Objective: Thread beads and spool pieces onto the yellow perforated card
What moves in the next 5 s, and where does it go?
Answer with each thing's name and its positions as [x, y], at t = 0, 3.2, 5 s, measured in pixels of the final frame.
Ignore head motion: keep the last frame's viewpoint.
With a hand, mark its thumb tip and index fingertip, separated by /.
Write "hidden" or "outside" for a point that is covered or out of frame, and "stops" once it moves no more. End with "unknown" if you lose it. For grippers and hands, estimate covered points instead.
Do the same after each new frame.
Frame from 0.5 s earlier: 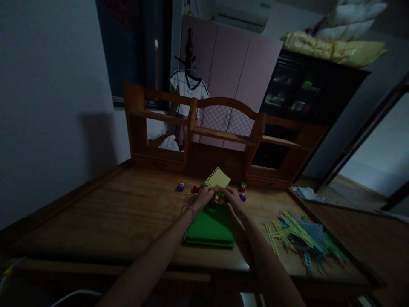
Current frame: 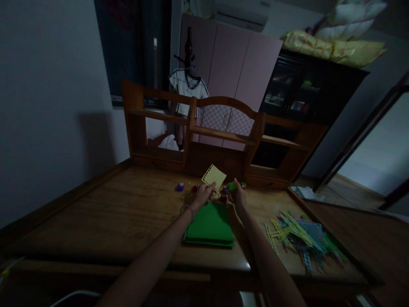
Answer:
yellow perforated card: [214, 177] [181, 169] hidden
small purple craft punch: [180, 187] [180, 187] [228, 145]
left hand: [216, 184]/[213, 194] [187, 173]/[195, 181] unknown
right hand: [236, 181]/[230, 190] [258, 186]/[254, 186] [219, 148]/[219, 142]

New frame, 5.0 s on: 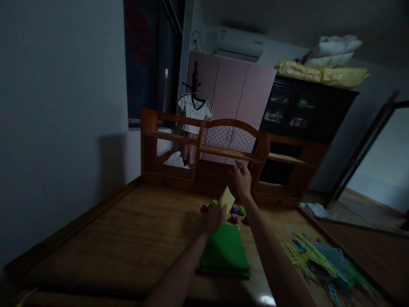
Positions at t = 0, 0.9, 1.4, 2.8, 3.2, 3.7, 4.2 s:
yellow perforated card: hidden [224, 194] [224, 196] [227, 198] [228, 198] [231, 199] [231, 199]
small purple craft punch: [240, 165] [252, 203] [253, 205] [237, 212] [236, 213] [235, 213] hidden
right hand: [230, 168]/[230, 162] [247, 204]/[250, 199] [248, 204]/[249, 202] [238, 209]/[235, 215] stops

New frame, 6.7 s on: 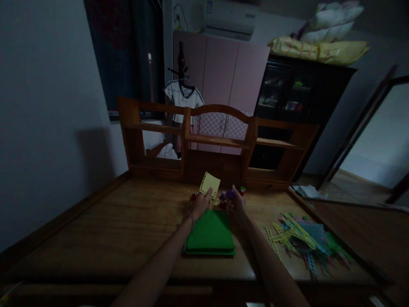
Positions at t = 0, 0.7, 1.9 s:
small purple craft punch: [231, 195] [245, 190] [242, 190]
right hand: [234, 187]/[229, 198] [244, 190]/[243, 191] [240, 197]/[237, 190]

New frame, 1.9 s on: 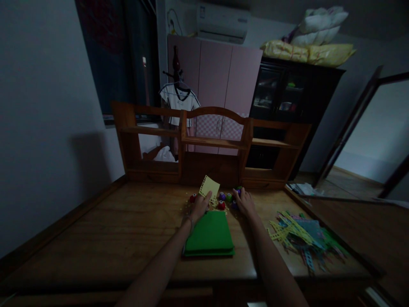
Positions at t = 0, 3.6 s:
small purple craft punch: [240, 190] [224, 195]
right hand: [238, 197]/[235, 190] [227, 191]/[222, 193]

